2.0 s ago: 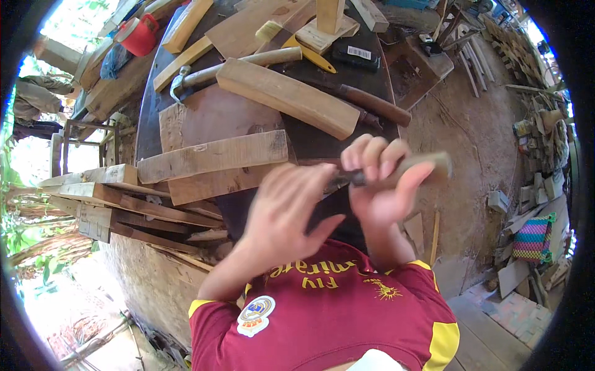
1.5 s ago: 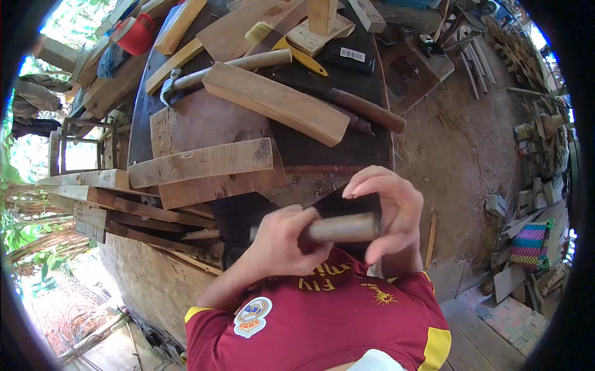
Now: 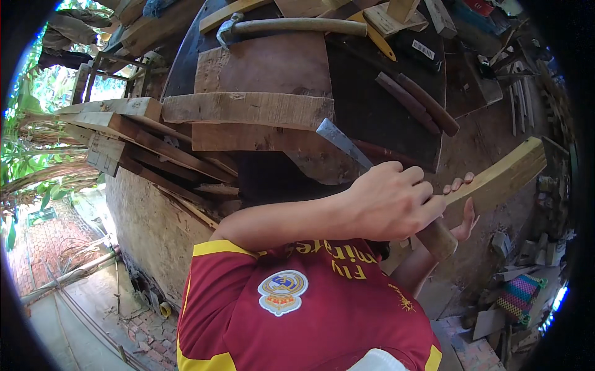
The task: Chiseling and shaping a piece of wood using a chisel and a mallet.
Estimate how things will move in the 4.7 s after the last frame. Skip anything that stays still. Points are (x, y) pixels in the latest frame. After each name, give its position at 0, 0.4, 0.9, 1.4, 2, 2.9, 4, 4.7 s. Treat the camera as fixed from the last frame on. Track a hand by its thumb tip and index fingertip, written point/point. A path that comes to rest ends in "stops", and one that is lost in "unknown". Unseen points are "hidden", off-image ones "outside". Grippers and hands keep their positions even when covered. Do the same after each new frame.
wooden-handled chisel: (389, 188) (405, 196) (403, 184) (405, 177) (405, 168) (405, 164) (329, 214) (178, 127)
light rectangular wooden block: (491, 185) (489, 187) (487, 189) (485, 188) (486, 188) (485, 188) (483, 180) (378, 130)
left hand: (418, 217)/(424, 207) (427, 224)/(443, 210) (426, 210)/(438, 198) (423, 210)/(432, 194) (430, 192)/(433, 179) (431, 186)/(433, 173) (343, 241)/(357, 226) (211, 121)/(206, 94)
right hand: (472, 200)/(477, 175) (461, 202)/(470, 181) (457, 201)/(465, 185) (460, 201)/(470, 185) (461, 208)/(472, 188) (461, 209)/(466, 194) (456, 210)/(469, 181) (374, 187)/(396, 147)

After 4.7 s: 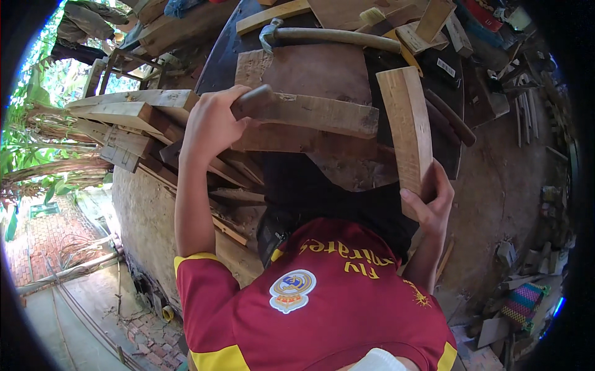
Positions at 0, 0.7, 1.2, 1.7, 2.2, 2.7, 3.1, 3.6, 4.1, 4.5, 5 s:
wooden-handled chisel: (218, 122) (216, 144) (207, 162) (210, 165) (200, 158) (209, 163) (201, 152) (235, 143) (307, 113) (302, 96) (300, 90)
light rectangular wooden block: (410, 139) (419, 129) (400, 124) (362, 85) (347, 79) (354, 82) (352, 84) (359, 84) (399, 81) (415, 77) (426, 77)
long weathered notched wood piece: (293, 110) (291, 112) (249, 106) (248, 111) (230, 108) (236, 118) (222, 110) stops
left hand: (254, 120)/(251, 93) (257, 135)/(242, 114) (244, 136)/(219, 137) (243, 143)/(223, 144) (230, 135)/(208, 141) (239, 142)/(216, 151) (228, 126)/(207, 138) (267, 146)/(257, 123) (332, 132)/(327, 105) (331, 107)/(320, 90) (329, 96)/(323, 85)
right hand: (406, 191)/(424, 155) (411, 181)/(424, 146) (394, 170)/(407, 137) (372, 133)/(373, 103) (349, 127)/(351, 95) (358, 128)/(354, 96) (358, 129)/(353, 96) (360, 134)/(357, 97) (389, 153)/(395, 108) (398, 147)/(404, 108) (405, 136)/(421, 96)

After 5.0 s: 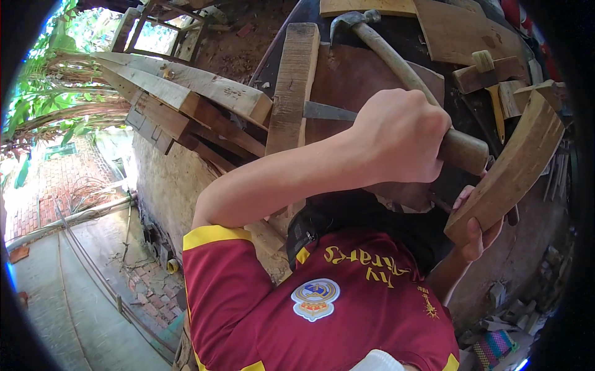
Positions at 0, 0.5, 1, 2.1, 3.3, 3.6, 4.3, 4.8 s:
light rectangular wooden block: (513, 169) (513, 170) (513, 178) (507, 201) (478, 177) (504, 225) (500, 220) (499, 219)
left hand: (427, 157)/(424, 138) (427, 150)/(426, 132) (428, 145)/(423, 129) (423, 146)/(418, 130) stops
right hand: (474, 221)/(499, 176) (476, 218)/(500, 176) (491, 227)/(497, 181) (456, 211)/(489, 187) (438, 219)/(466, 202) (478, 221)/(495, 212) (472, 219)/(491, 208) (472, 218)/(493, 208)

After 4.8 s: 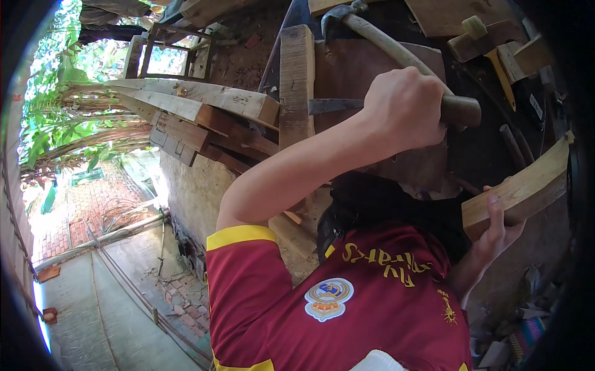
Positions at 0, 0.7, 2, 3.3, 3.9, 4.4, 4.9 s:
wooden-handled chisel: (396, 109) (395, 104) (393, 110) (394, 112) (399, 111) (396, 109) (412, 88)
light rectangular wooden block: (522, 192) (523, 193) (517, 198) (523, 221) (510, 209) (482, 156) (514, 198)
left hand: (432, 123)/(424, 108) (432, 117)/(422, 104) (425, 126)/(420, 113) (425, 124)/(419, 111) (426, 125)/(420, 111) (424, 123)/(421, 110) (441, 104)/(431, 75)
right hand: (494, 195)/(515, 182) (498, 194)/(516, 182) (480, 193)/(510, 186) (488, 210)/(522, 203) (491, 210)/(517, 201) (445, 215)/(486, 195) (480, 220)/(513, 202)

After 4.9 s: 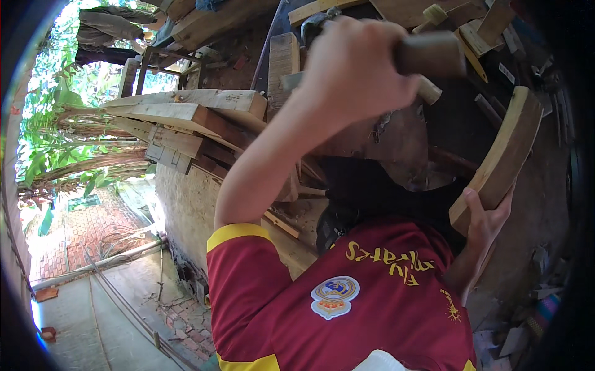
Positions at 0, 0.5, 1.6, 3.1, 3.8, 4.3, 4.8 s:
wooden-handled chisel: (377, 65) (204, 310) (212, 331) (309, 215) (338, 204) (346, 147) (377, 133)
light rectangular wooden block: (502, 160) (470, 149) (480, 194) (473, 143) (477, 135) (467, 125) (474, 122)
long weathered notched wood piece: (282, 111) (282, 111) (282, 111) (320, 131) (338, 121) (354, 114) (368, 97)
left hand: (404, 73)/(391, 52) outside/(193, 361) outside (330, 203)/(325, 200) (372, 210)/(380, 182) (365, 135)/(368, 108) (403, 114)/(396, 91)
right hand: (472, 189)/(502, 166) (481, 202)/(494, 150) (477, 241)/(502, 199) (466, 195)/(492, 151) (475, 185)/(495, 138) (471, 177)/(487, 128) (472, 171)/(491, 123)

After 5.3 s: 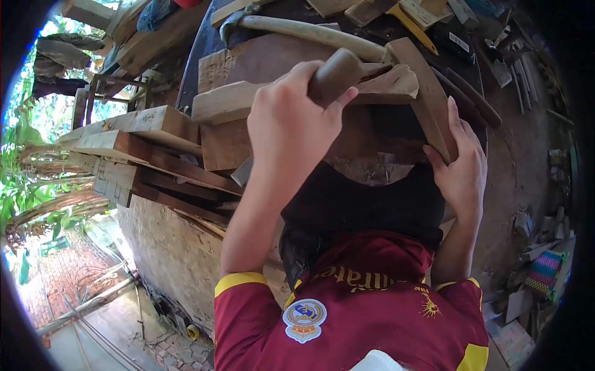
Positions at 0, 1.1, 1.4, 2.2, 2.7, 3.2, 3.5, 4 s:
wooden-handled chisel: (297, 116) (177, 56) (182, 46) (158, 84) (160, 85) (184, 59) (189, 51) (196, 45)
left hand: (344, 92)/(324, 75) (115, 0)/(155, 8) outside/(132, 6) (60, 93)/(109, 53) (105, 30)/(135, 38) outside/(173, 8) outside/(181, 4) outside/(185, 11)

